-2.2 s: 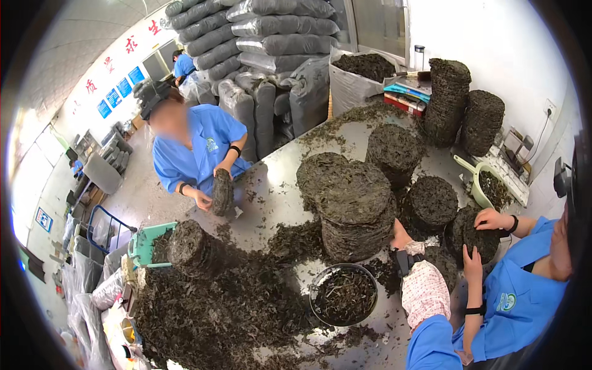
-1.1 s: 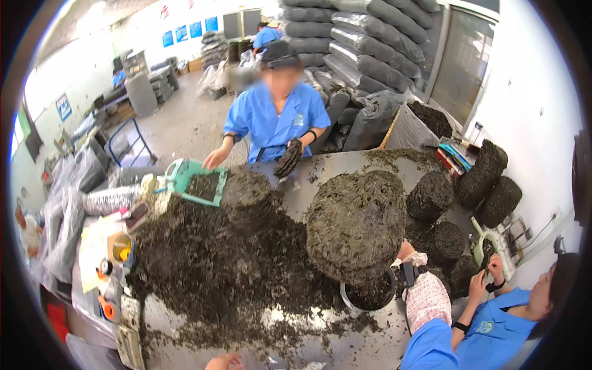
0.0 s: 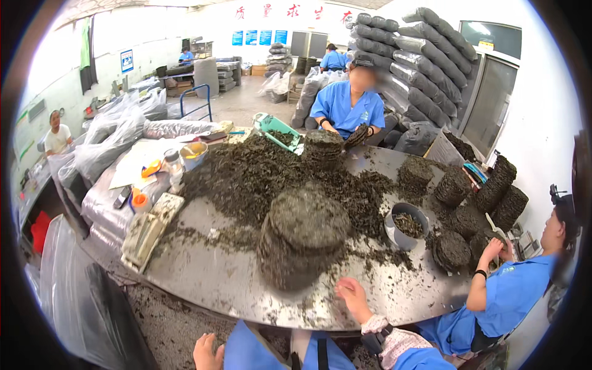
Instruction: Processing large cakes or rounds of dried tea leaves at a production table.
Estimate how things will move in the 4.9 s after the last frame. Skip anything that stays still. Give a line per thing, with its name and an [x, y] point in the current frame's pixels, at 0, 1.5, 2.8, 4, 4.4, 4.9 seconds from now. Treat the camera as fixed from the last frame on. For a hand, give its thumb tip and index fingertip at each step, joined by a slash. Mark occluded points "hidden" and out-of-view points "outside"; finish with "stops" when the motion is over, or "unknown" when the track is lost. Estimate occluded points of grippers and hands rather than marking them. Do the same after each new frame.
gray scrap bucket: [407, 226] [407, 226] [407, 226] [414, 228] [406, 238] [400, 240]
left hand: [223, 346]/[212, 334] [216, 367]/[216, 367] [169, 272]/[169, 274] [136, 216]/[140, 204] [225, 251]/[216, 236] [251, 207]/[254, 192]
right hand: [337, 290]/[336, 284] [447, 279]/[449, 269] [411, 311]/[407, 312] [407, 247]/[412, 241] [398, 256]/[403, 257] [383, 260]/[388, 254]

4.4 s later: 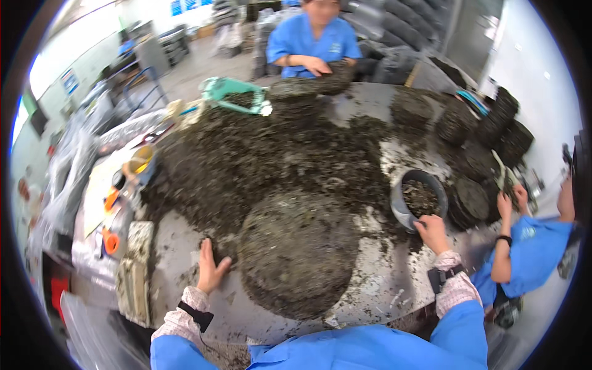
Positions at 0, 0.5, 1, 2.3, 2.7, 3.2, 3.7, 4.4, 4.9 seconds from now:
tall stack of tea cakes: [298, 254] [298, 254] [327, 212] [332, 202] stops
short stack of tea cakes: hidden hidden hidden [315, 271] [315, 271] [315, 271] [321, 283] [325, 303] [325, 303]
gray scrap bucket: [419, 199] [416, 211] [413, 220] stops
round dark tea cake: hidden hidden hidden [315, 269] [315, 269] [315, 269] [321, 282] [319, 281] [244, 252]
left hand: [218, 260]/[203, 245] [221, 240]/[218, 214] [292, 238]/[269, 213] [287, 310]/[266, 278] [298, 311]/[308, 287] [292, 293]/[264, 259] [306, 328]/[288, 294] [309, 331]/[308, 305] [228, 306]/[225, 292]
right hand: [414, 223]/[419, 222] [402, 241]/[406, 232] [373, 222]/[355, 216] [419, 256]/[428, 247] [396, 245]/[402, 233] [379, 258]/[385, 238] [358, 285]/[363, 260] [356, 246]/[355, 236] [365, 279]/[365, 262]

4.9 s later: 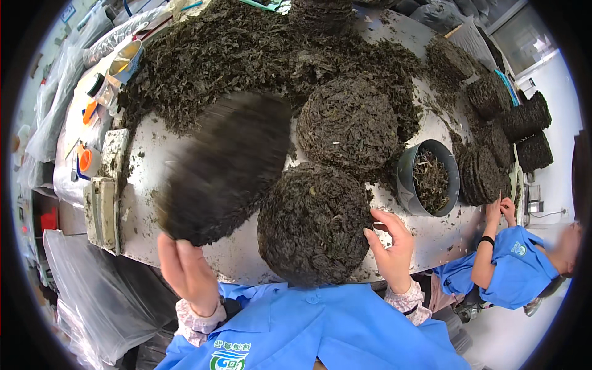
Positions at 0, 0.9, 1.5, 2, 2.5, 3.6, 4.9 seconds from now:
round dark tea cake: [225, 168] [297, 213] [297, 213] [305, 213] [247, 190] [216, 203] [216, 203]
left hand: [195, 245]/[192, 225] [236, 239]/[244, 227] [244, 235]/[245, 225] [247, 236]/[249, 226] [197, 237]/[200, 223] [299, 286]/[305, 266] [294, 280]/[305, 266]
right hand: [370, 231]/[375, 210] [363, 218]/[364, 206] [336, 198]/[336, 195] [414, 197]/[416, 188] [376, 207]/[377, 198] [307, 218]/[304, 211] [294, 240]/[293, 236]

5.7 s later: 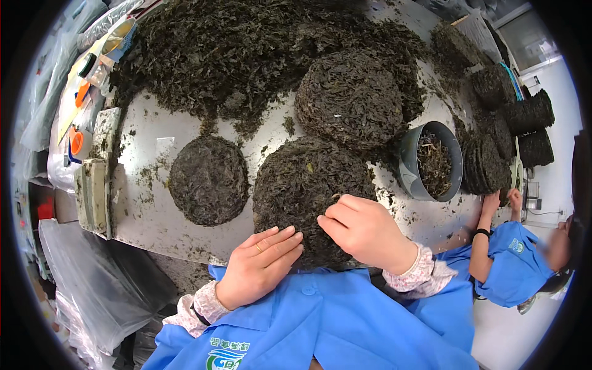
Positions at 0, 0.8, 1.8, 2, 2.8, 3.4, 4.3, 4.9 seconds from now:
round dark tea cake: [314, 201] [314, 201] [314, 201] [314, 201] [317, 205] [259, 186] [199, 179] [199, 179]
round dark tea cake: hidden hidden hidden hidden hidden [336, 197] [336, 197] [297, 196]
left hand: [286, 266]/[300, 249] [287, 265]/[301, 248] [287, 266]/[299, 247] [287, 267]/[299, 249] [251, 253]/[252, 231] [195, 215]/[189, 198] [306, 261]/[311, 228] [227, 206]/[231, 192]
right hand: [335, 233]/[335, 226] [420, 179]/[419, 173] [366, 215]/[362, 209] [335, 222]/[335, 216] [414, 180]/[414, 173] [357, 195]/[368, 176] [376, 191]/[373, 179] [362, 201]/[367, 181]

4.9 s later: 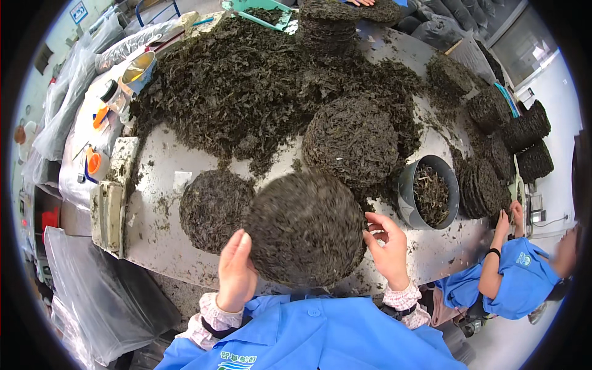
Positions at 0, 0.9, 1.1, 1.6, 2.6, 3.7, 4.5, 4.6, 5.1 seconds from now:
round dark tea cake: [303, 228] [307, 229] [304, 233] [303, 219] [306, 221] [221, 201] [217, 212] stops
left hand: [240, 236]/[243, 224] [257, 241]/[257, 222] [258, 248]/[255, 228] [259, 239]/[251, 221] [260, 241]/[254, 223] [190, 228]/[186, 215] [302, 275]/[303, 249] [304, 284]/[307, 252] [305, 280]/[309, 249]
right hand: [362, 232]/[367, 213] [338, 277]/[337, 272] [331, 280]/[332, 276] [344, 255]/[343, 250] [415, 208]/[413, 210] [382, 228]/[382, 222] [373, 195]/[375, 189] [367, 206]/[369, 200] [364, 219]/[361, 210]

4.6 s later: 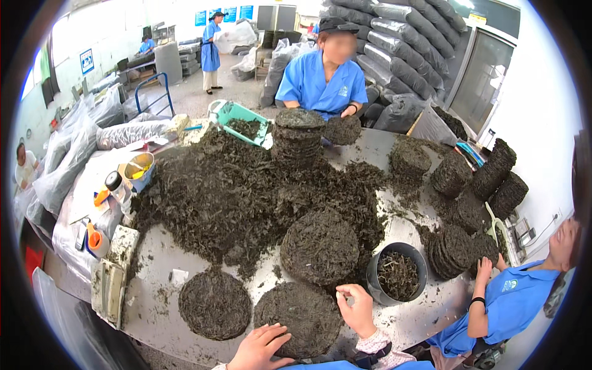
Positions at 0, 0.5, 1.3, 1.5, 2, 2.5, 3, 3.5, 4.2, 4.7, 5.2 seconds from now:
round dark tea cake: [298, 319] [298, 319] [290, 316] [262, 291] [290, 318] [285, 319] [283, 318] [281, 318] [283, 317] [286, 314] [288, 319]
left hand: [291, 359]/[290, 333] [291, 356]/[291, 331] [266, 345]/[267, 330] [240, 330]/[231, 313] [254, 333]/[252, 319] [254, 333]/[251, 320] [247, 328]/[238, 315] [242, 327]/[232, 316] [249, 330]/[242, 315] [250, 327]/[248, 315] [254, 331]/[250, 319]
right hand: [339, 294]/[340, 289] [338, 305]/[336, 298] [339, 314]/[342, 301] [324, 333]/[339, 307] [343, 314]/[342, 301] [326, 314]/[327, 311] [364, 94]/[361, 100] [381, 276]/[379, 272] [366, 304]/[367, 302] [352, 312]/[352, 308] [329, 315]/[335, 318]

